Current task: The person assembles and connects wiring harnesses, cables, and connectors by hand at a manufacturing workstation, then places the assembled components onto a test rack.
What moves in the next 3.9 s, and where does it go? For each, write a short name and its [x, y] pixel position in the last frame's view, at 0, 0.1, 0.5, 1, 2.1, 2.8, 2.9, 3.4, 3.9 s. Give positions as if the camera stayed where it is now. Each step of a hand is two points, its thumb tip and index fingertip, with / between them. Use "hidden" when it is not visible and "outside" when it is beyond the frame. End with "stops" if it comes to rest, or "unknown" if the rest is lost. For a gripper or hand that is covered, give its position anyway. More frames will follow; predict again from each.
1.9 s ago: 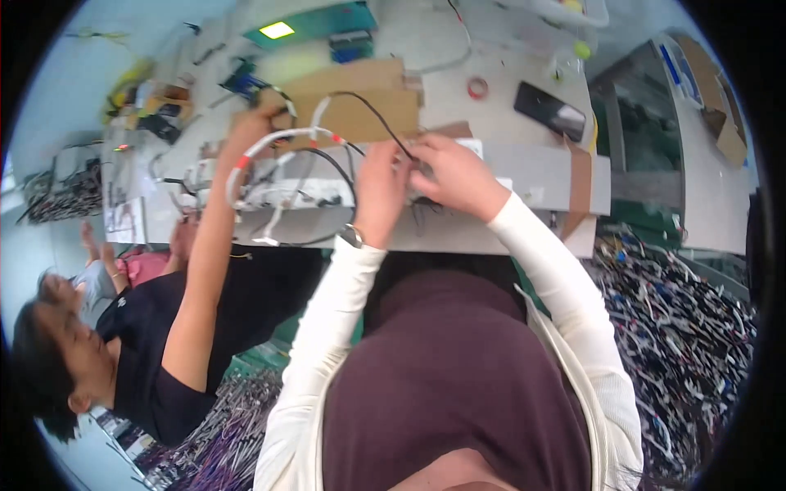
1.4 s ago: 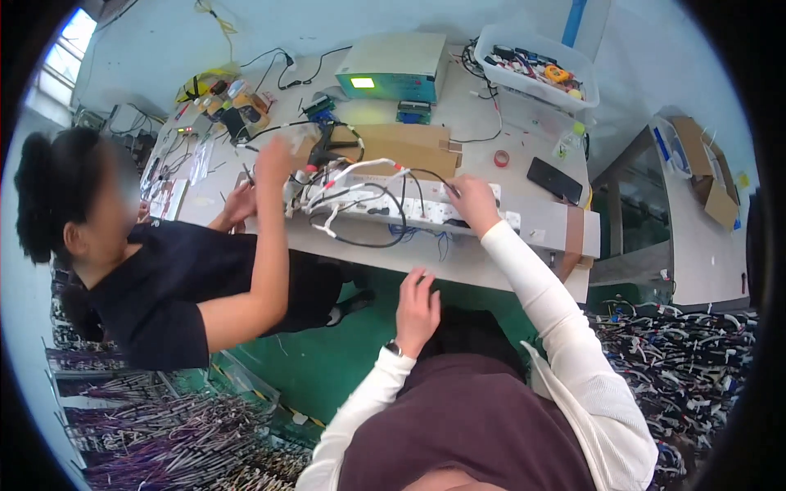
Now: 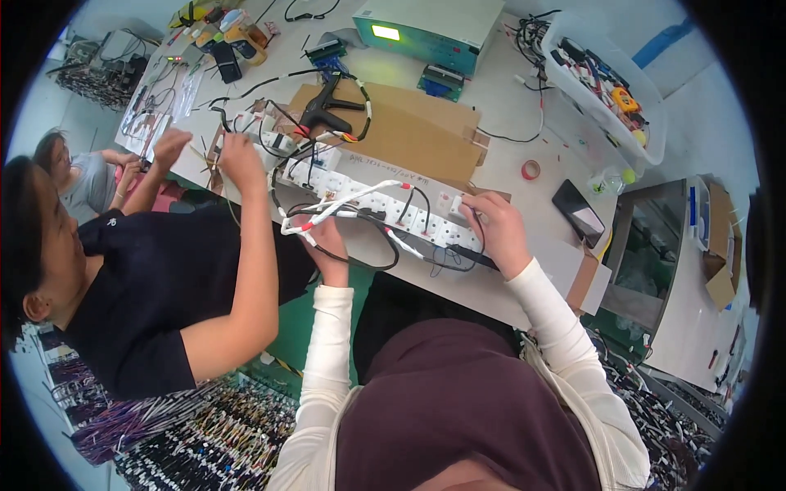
black and white wiring harness: [344, 200] [341, 207] [358, 243] [363, 251] [357, 233] [361, 254] [363, 248] [317, 197] [306, 208]
left hand: [326, 210]/[317, 204] [325, 207]/[316, 201] [334, 205]/[324, 194] [333, 209]/[334, 198] [336, 202]/[320, 175] [329, 214]/[321, 184] [336, 220]/[321, 191] [310, 205]/[284, 190] [286, 209]/[283, 182]
right hand: [467, 209]/[467, 200] [469, 209]/[470, 200] [472, 207]/[473, 199] [473, 212]/[476, 205] [471, 204]/[475, 195] [473, 205]/[477, 196] [476, 214]/[485, 193] [552, 272]/[566, 268] [408, 128]/[417, 106]

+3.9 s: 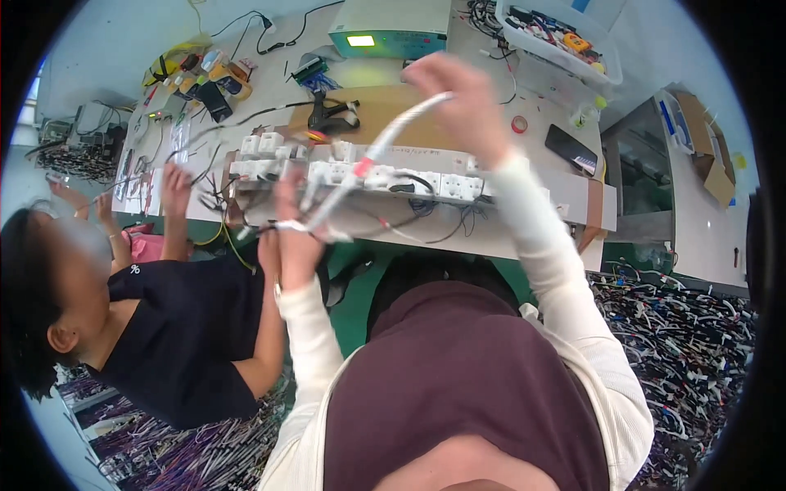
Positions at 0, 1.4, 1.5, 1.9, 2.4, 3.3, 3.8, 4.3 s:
black and white wiring harness: [338, 194] [300, 291] [300, 337] [509, 433] hidden hidden hidden hidden
left hand: [315, 208]/[304, 187] [230, 274]/[236, 233] [228, 305]/[226, 267] [308, 438]/[319, 438] unknown
right hand: [408, 96]/[408, 80] [351, 305]/[360, 268] [323, 342]/[324, 324] [507, 472]/[505, 458] outside [573, 221]/[581, 212] [453, 161]/[453, 154] [415, 462]/[407, 452]

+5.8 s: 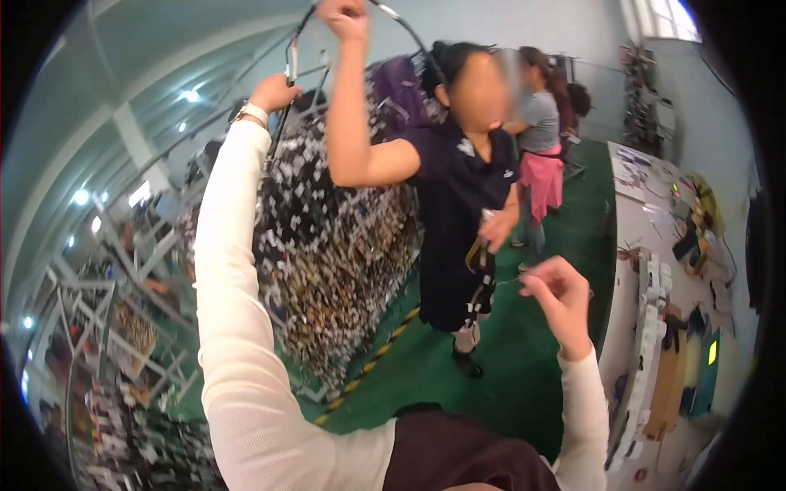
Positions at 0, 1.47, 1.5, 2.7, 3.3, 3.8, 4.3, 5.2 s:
black and white wiring harness: [292, 55] [383, 395] [383, 394] [639, 418] [655, 399] [655, 353] [662, 347] [683, 322]
left hand: [306, 89]/[291, 91] [250, 248]/[233, 252] [231, 249]/[212, 259] [534, 452]/[518, 452] [577, 406]/[576, 408] [601, 338]/[590, 344] [621, 325]/[608, 332] [643, 347]/[636, 354]
right hand: [531, 280]/[533, 281] [403, 333]/[396, 358] [399, 344]/[395, 370] [626, 415]/[648, 418] [644, 362]/[644, 362] [639, 331]/[648, 318] [645, 322]/[650, 326] [679, 319]/[671, 325]

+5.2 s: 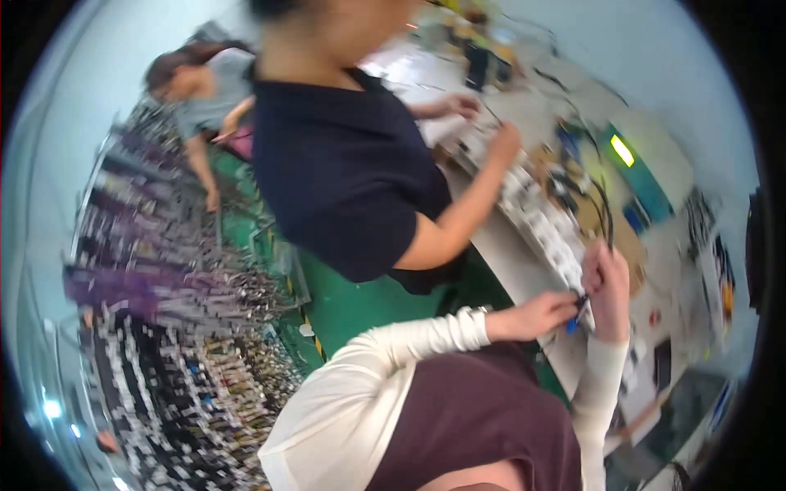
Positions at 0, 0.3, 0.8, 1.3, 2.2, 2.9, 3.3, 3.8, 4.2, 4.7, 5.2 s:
black and white wiring harness: [607, 227] [595, 250] [564, 215] [553, 223] [524, 215] [544, 210] [529, 222] [526, 200] [544, 200] [517, 197] [526, 209]
left hand: [577, 312]/[572, 318] [567, 333]/[564, 328] [548, 265]/[553, 279] [569, 307]/[566, 302] [525, 256]/[527, 256] [524, 262]/[538, 253] [533, 259]/[526, 250] [535, 245]/[526, 246] [545, 242]/[532, 238] [532, 233]/[523, 236] [533, 236]/[525, 233]
right hand: [603, 240]/[598, 261] [583, 306]/[589, 290] [615, 241]/[606, 233] [602, 251]/[598, 243] [554, 248]/[553, 236] [555, 236]/[558, 225] [551, 234]/[562, 223] [558, 242]/[574, 227] [551, 295]/[554, 288] [503, 310]/[508, 303] [499, 308]/[505, 303]

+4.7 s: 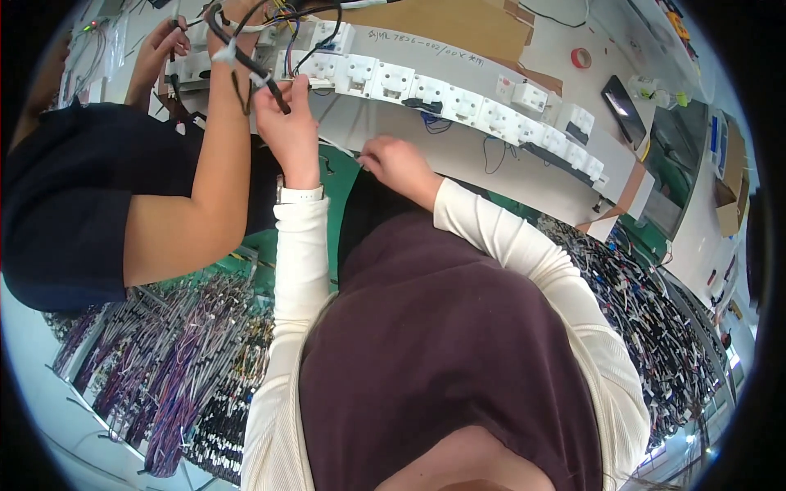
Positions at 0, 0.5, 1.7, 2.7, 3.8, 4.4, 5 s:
black and white wiring harness: [252, 61] [271, 62] [282, 46] [319, 77] [456, 32] [396, 39] [506, 113]
left hand: [307, 75]/[303, 85] [306, 81]/[297, 85] [327, 67]/[309, 85] [377, 197]/[397, 236] [383, 167]/[395, 139] [292, 152]/[315, 137] [373, 131]/[354, 131]
right hand: [364, 162]/[364, 151] [358, 164]/[361, 154] [357, 163]/[358, 138] [399, 74]/[381, 112] unknown

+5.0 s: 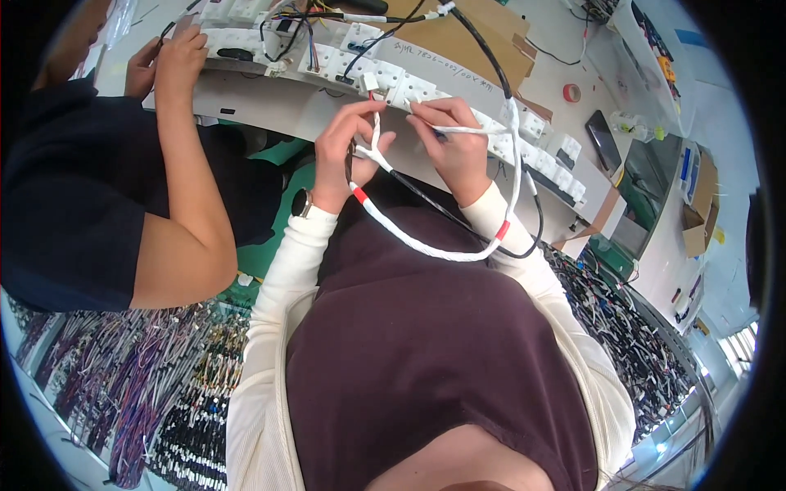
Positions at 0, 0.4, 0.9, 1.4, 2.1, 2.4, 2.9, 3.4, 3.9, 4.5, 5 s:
black and white wiring harness: [513, 135] [517, 123] [521, 104] [528, 115] [505, 138] [511, 118] [513, 97] [494, 85] [491, 80] [518, 109] [513, 99]
left hand: [387, 137]/[371, 134] [378, 129]/[365, 111] [357, 132]/[389, 100] [368, 124]/[365, 107] [386, 106]/[377, 101] [369, 102]/[379, 90] [360, 100]/[384, 78] [371, 92]/[377, 57] [407, 143]/[406, 155] [440, 238]/[427, 176] [454, 232]/[448, 222]
right hand: [415, 120]/[415, 106] [409, 114]/[414, 100] [421, 111]/[416, 96] [413, 132]/[412, 113] [400, 117]/[418, 109] [401, 118]/[417, 107] [414, 109]/[420, 100] [408, 102]/[427, 77] [383, 222]/[385, 185] [498, 160]/[480, 159] [507, 167]/[486, 166]

